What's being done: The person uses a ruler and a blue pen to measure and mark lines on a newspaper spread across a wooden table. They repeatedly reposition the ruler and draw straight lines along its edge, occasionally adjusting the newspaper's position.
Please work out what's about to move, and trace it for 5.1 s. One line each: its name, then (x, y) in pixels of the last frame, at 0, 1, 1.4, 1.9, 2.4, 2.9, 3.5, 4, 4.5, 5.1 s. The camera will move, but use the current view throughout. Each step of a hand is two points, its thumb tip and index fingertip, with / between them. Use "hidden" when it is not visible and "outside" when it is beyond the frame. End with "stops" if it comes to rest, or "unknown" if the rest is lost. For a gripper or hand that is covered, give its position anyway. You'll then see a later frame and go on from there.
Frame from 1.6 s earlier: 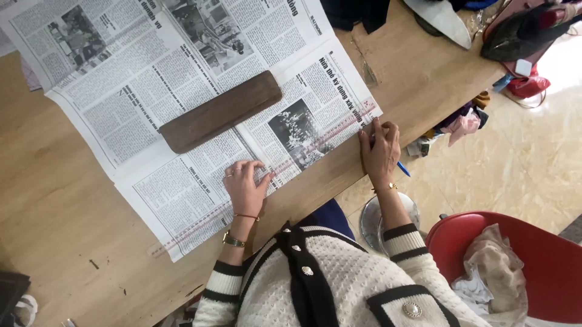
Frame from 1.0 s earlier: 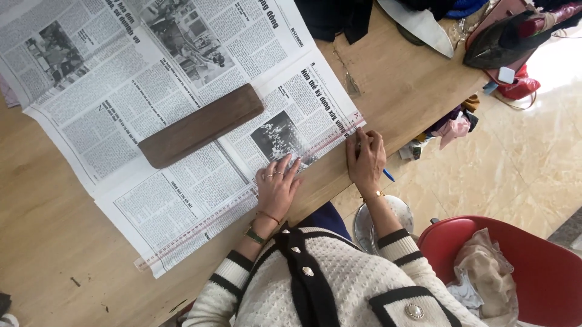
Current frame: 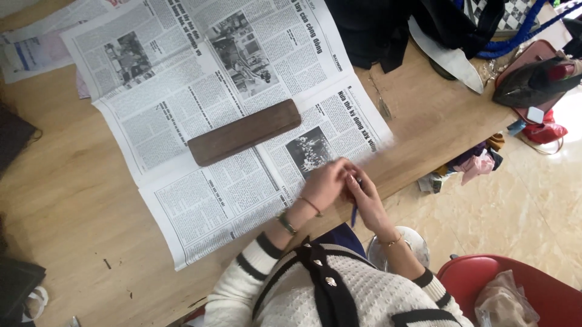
clear ruler with red markings: (305, 193) (393, 91) (386, 57) (373, 55) (373, 55) (373, 55) (373, 55) (385, 59) (393, 79) (411, 153)
blue pen: (356, 203) (404, 87) (396, 49) (288, 105) (289, 110) (287, 113) (305, 108) (423, 102) (437, 120) (423, 197)
brown wooden block: (245, 133) (245, 133) (245, 133) (247, 131) (253, 139) (252, 140) (263, 116) (271, 98) stops
left hand: (350, 179)/(354, 173) (309, 184)/(303, 160) (309, 185)/(303, 160) (312, 184)/(306, 158) (313, 189)/(277, 155) (313, 189)/(279, 152) (314, 189)/(279, 151) (316, 187)/(322, 164) (369, 158)/(378, 154) (381, 131)/(366, 106)
right hand: (348, 176)/(345, 160) (372, 77)/(370, 70) (365, 34)/(365, 32) (250, 158)/(236, 117) (256, 153)/(244, 123) (253, 154)/(241, 124) (254, 134)/(258, 100) (382, 78)/(397, 59) (410, 110)/(415, 103) (406, 192)/(409, 176)

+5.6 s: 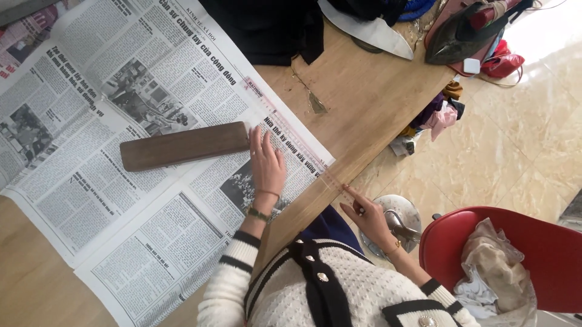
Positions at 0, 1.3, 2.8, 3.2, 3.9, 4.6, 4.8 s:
clear ruler with red markings: (329, 175) (327, 158) stops
blue pen: (359, 210) (366, 155) (361, 140) (362, 137) (350, 149) stops
left hand: (276, 149)/(268, 130) (310, 143)/(285, 123) stops
right hand: (343, 208)/(345, 188) (417, 145)/(376, 138) (368, 130)/(389, 112) (367, 130)/(398, 109) (348, 147)/(355, 145) stops

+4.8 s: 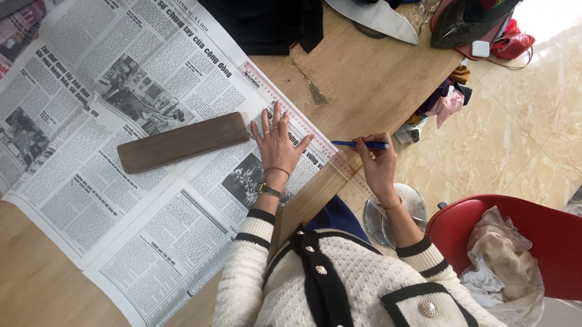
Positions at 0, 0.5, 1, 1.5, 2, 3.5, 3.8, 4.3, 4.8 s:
blue pen: (360, 144) (360, 145) (359, 143) (359, 144) (362, 147) (296, 83) (295, 83) (367, 137) (299, 85)
left hand: (313, 136)/(287, 117) (313, 136)/(287, 117) (313, 136)/(286, 116) (313, 136)/(286, 116) (312, 136)/(286, 115) (323, 142)/(291, 113) stops
right hand: (357, 141)/(364, 139) (357, 141)/(364, 140) (355, 142)/(361, 137) (355, 143)/(362, 139) (359, 145)/(366, 142) (291, 85)/(290, 78) (292, 87)/(290, 81) (363, 140)/(361, 135) (296, 86)/(294, 81)

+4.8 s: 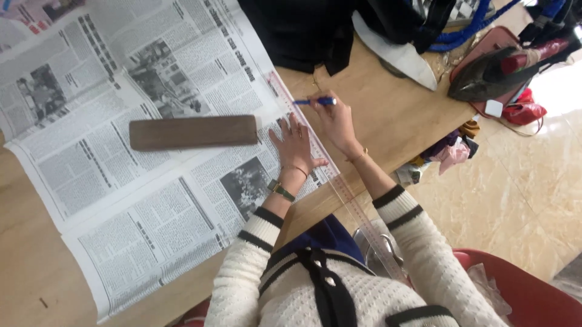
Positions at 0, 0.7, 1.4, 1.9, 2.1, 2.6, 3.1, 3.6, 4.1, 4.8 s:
clear ruler with red markings: (336, 175) (335, 178) (216, 210) (210, 244) (218, 246) stops
blue pen: (315, 102) (400, 205) (300, 269) (308, 217) (313, 218) (323, 201) (326, 198) (324, 199) (325, 198) (307, 196)
left hand: (329, 162)/(302, 126) (326, 164)/(301, 125) (223, 232)/(244, 226) (147, 266)/(144, 271) (218, 238)/(213, 238) (233, 233)/(216, 227) (234, 235)/(215, 231) (234, 233)/(216, 228) (267, 229)/(265, 210) (268, 231)/(267, 211)
right hand: (311, 102)/(310, 97) (388, 208)/(390, 206) (287, 259)/(291, 256) (277, 210)/(287, 197) (282, 212)/(291, 200) (302, 197)/(304, 180) (303, 195)/(304, 178) (300, 192)/(303, 179) (301, 192)/(304, 179) (287, 197)/(288, 193)

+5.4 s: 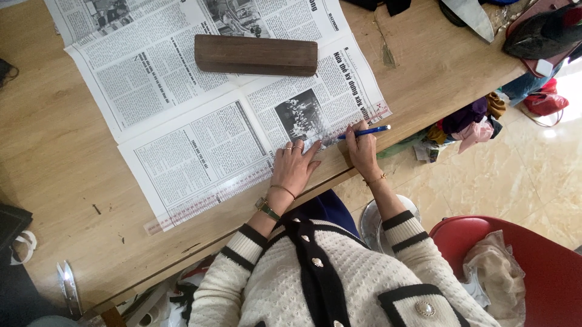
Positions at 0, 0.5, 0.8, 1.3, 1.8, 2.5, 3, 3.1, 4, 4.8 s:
clear ruler with red markings: (270, 170) (270, 169) (268, 168) (271, 168) (250, 182) (250, 182) (251, 182) (250, 183) (252, 183) (229, 206)
blue pen: (364, 132) (374, 128) (375, 128) (354, 141) (206, 207) (192, 218) (192, 216) (190, 216) (190, 217) (182, 273)
left hand: (320, 164)/(320, 144) (321, 165)/(320, 144) (310, 172)/(303, 154) (236, 212)/(215, 198) (161, 240)/(143, 237) (162, 228)/(143, 231) (159, 228)/(146, 229) (160, 228)/(145, 230) (164, 225)/(147, 229) (111, 212)/(125, 206)
right hand: (349, 127)/(351, 132) (358, 127)/(354, 132) (363, 122)/(356, 129) (342, 135)/(338, 137) (188, 220)/(188, 215) (173, 227)/(177, 223) (173, 226)/(178, 222) (173, 225)/(177, 221) (173, 225)/(177, 221) (161, 275)/(162, 278)

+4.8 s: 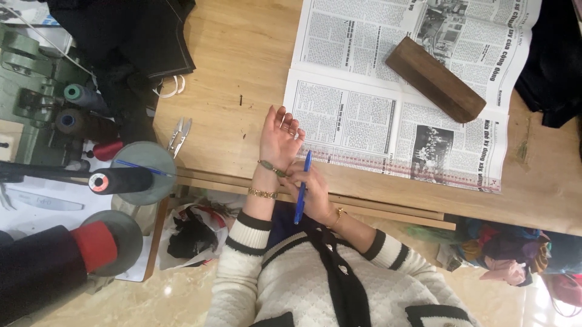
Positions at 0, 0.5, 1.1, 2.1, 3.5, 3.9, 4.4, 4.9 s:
blue pen: (303, 187) (305, 192) (305, 150) (299, 155) (346, 181) (428, 195) (460, 95) (435, 104)
brown wooden block: (436, 80) (436, 80) (436, 80) (436, 80) (436, 80) (436, 80) (432, 79) (408, 101)
left hand: (273, 106)/(284, 110) (313, 133)/(312, 129) (271, 147)/(253, 139) (268, 148)/(253, 139) (295, 150)/(288, 140) (400, 163)/(403, 154) (415, 163)/(420, 141) (419, 163)/(418, 141)
right hand: (282, 178)/(288, 179) (279, 187)/(288, 183) (288, 144)/(293, 145) (283, 149)/(288, 152) (335, 165)/(330, 160) (424, 179)/(424, 173) (431, 102)/(458, 86) (414, 116)/(432, 98)

